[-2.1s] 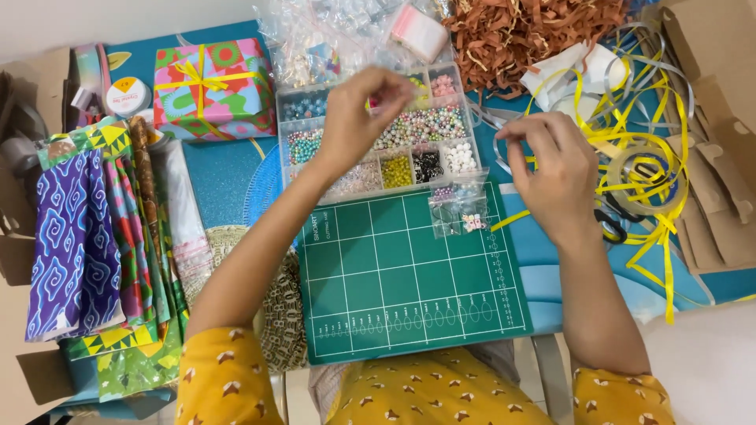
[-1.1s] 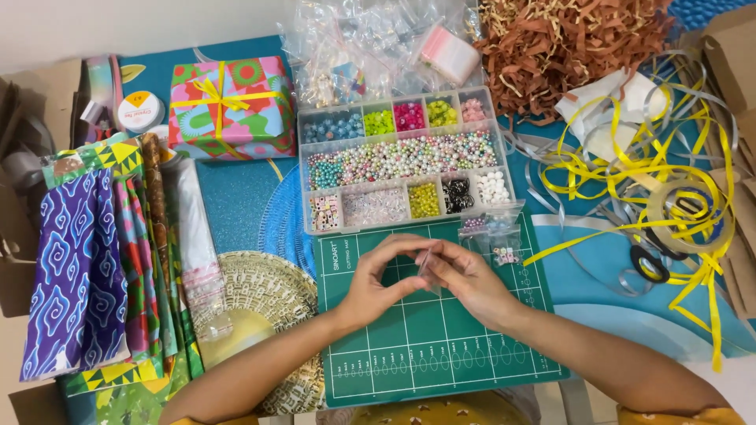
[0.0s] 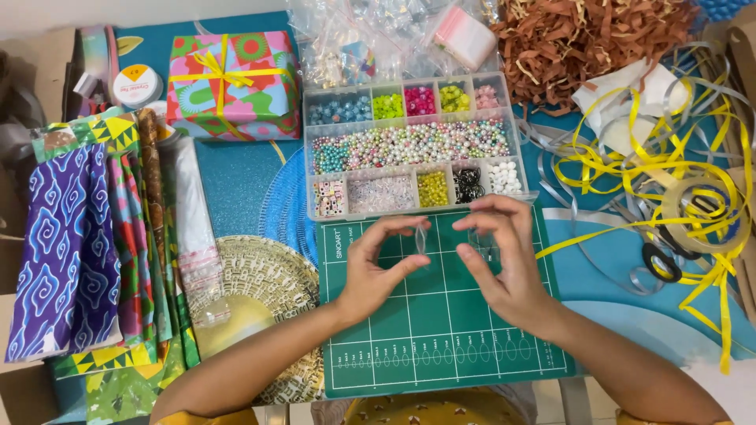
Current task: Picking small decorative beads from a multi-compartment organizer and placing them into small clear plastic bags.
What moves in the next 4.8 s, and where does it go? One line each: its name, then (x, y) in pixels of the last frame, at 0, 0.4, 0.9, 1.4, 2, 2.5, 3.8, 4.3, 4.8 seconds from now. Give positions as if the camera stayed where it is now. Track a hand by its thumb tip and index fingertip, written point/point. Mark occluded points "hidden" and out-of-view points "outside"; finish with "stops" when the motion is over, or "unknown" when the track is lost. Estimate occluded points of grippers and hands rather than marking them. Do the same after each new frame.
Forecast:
small clear plastic zip bag: (421, 241) (423, 263) (423, 260) (426, 266) (423, 260) (421, 248) stops
left hand: (433, 257)/(422, 219) (452, 283)/(442, 243) (425, 240)/(437, 245) (433, 263)/(452, 255) (427, 256)/(451, 244) (419, 233)/(448, 226) (420, 229)/(449, 229) (425, 241)/(445, 230) (426, 239)/(446, 235)
right hand: (460, 244)/(457, 221) (442, 279)/(435, 257) (436, 266)/(433, 263) (440, 264)/(434, 256) (442, 191)/(433, 186) (431, 199)/(436, 191) (448, 225)/(439, 215) (442, 235)/(435, 227) (446, 232)/(431, 221)

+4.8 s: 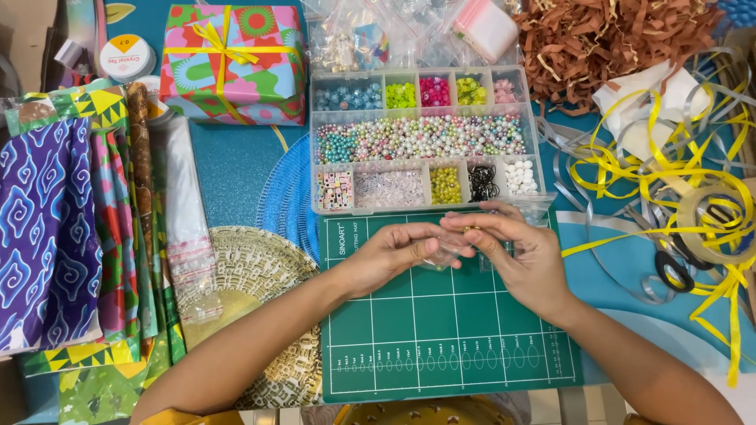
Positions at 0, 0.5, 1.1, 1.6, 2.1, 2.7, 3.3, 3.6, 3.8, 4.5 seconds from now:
small clear plastic zip bag: (439, 253) (437, 254) (437, 252) (436, 251) (438, 257) (435, 258) (433, 259) (433, 259) (437, 271) (434, 266)
pinch of yellow beads: (468, 229) (463, 232) (459, 236) (455, 237) (433, 267) (431, 267) (430, 267) (430, 267) (429, 278) (429, 276)
left hand: (441, 239)/(462, 236) (445, 243)/(465, 238) (441, 241)/(460, 236) (439, 240)/(458, 235) (442, 246)/(464, 240) (443, 249)/(463, 237) (441, 248)/(462, 231) (441, 250)/(462, 234) (446, 263)/(470, 257) (438, 255)/(466, 249)
right hand: (464, 234)/(448, 221) (461, 237)/(441, 228) (463, 236)/(445, 228) (461, 238)/(442, 224) (469, 234)/(441, 215) (457, 240)/(431, 229) (456, 242)/(423, 230) (460, 242)/(422, 228) (497, 213)/(479, 191) (452, 201)/(447, 186)

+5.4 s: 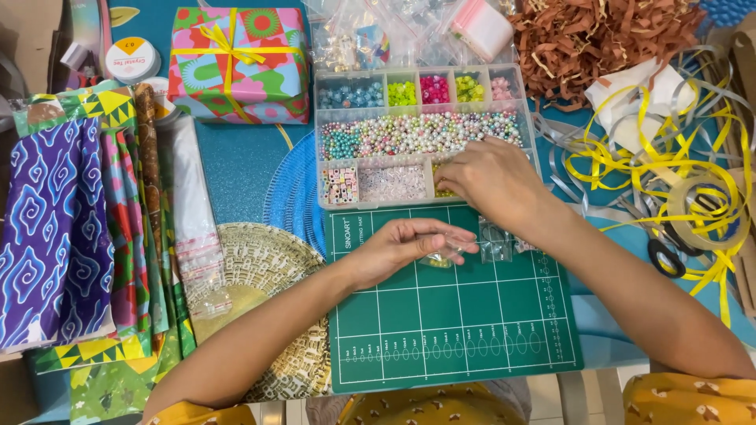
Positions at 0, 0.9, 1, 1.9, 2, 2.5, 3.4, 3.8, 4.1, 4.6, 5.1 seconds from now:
right hand: (439, 182)/(445, 180) (462, 222)/(461, 212) (464, 224)/(460, 215) (464, 226)/(464, 220) (465, 225)/(465, 219) (475, 219)/(462, 216) (479, 225)/(459, 229) (475, 222)/(464, 212) (474, 224)/(466, 215) (466, 223)/(457, 218) (463, 226)/(447, 217)

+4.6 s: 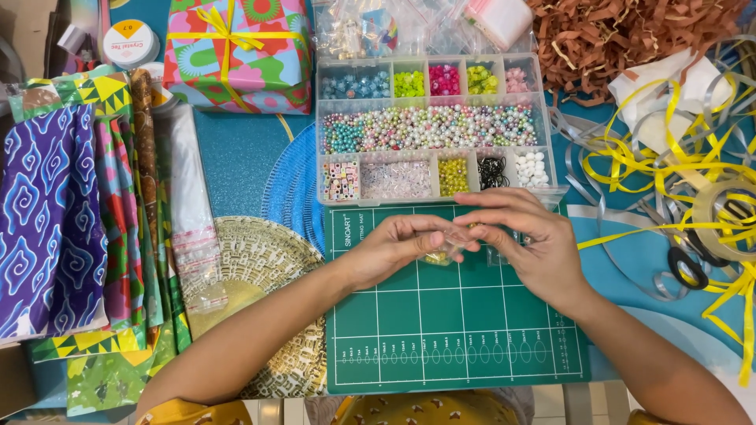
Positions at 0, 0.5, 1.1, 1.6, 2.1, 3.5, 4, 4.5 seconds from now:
left hand: (446, 234)/(470, 232) (445, 234)/(464, 232) (448, 238)/(470, 232) (447, 241)/(469, 233) (448, 249)/(473, 244) (443, 231)/(472, 226) stops
right hand: (469, 228)/(460, 222) (466, 231)/(448, 221) (471, 230)/(443, 215) (467, 234)/(439, 219) (484, 183)/(472, 173) (474, 185)/(475, 175) (473, 225)/(465, 218) (485, 223)/(467, 219)

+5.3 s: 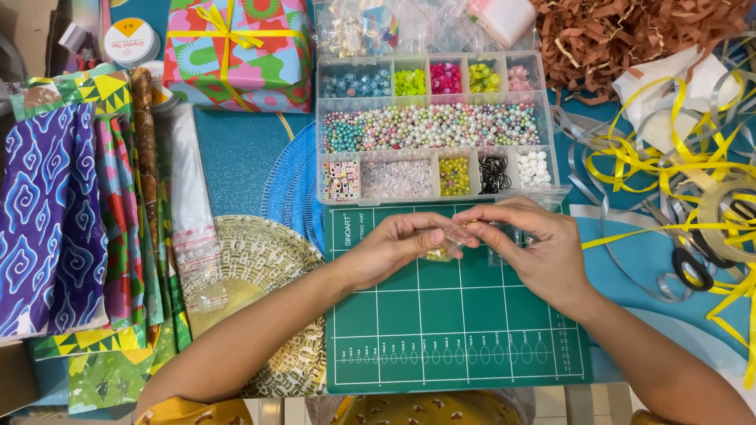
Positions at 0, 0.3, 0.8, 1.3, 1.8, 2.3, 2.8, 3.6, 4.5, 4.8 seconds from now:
right hand: (470, 225)/(464, 214) (469, 227)/(462, 216) (467, 233)/(462, 222) (470, 226)/(466, 213) (468, 232)/(462, 221) (472, 230)/(461, 218) (470, 230)/(452, 218) (468, 230)/(442, 218) (456, 173)/(460, 176) (449, 182)/(453, 184)

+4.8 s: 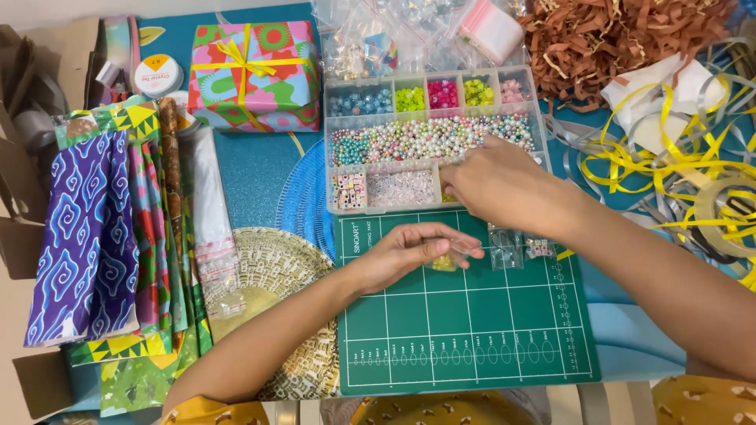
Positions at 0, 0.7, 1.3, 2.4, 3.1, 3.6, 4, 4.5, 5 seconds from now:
right hand: (453, 190)/(456, 192) (447, 203)/(455, 198) (460, 192)/(460, 190) (460, 202)/(466, 199) (467, 211)/(457, 201) (461, 204)/(460, 200) (462, 206)/(457, 198) (456, 190)/(454, 184) (479, 233)/(464, 226)

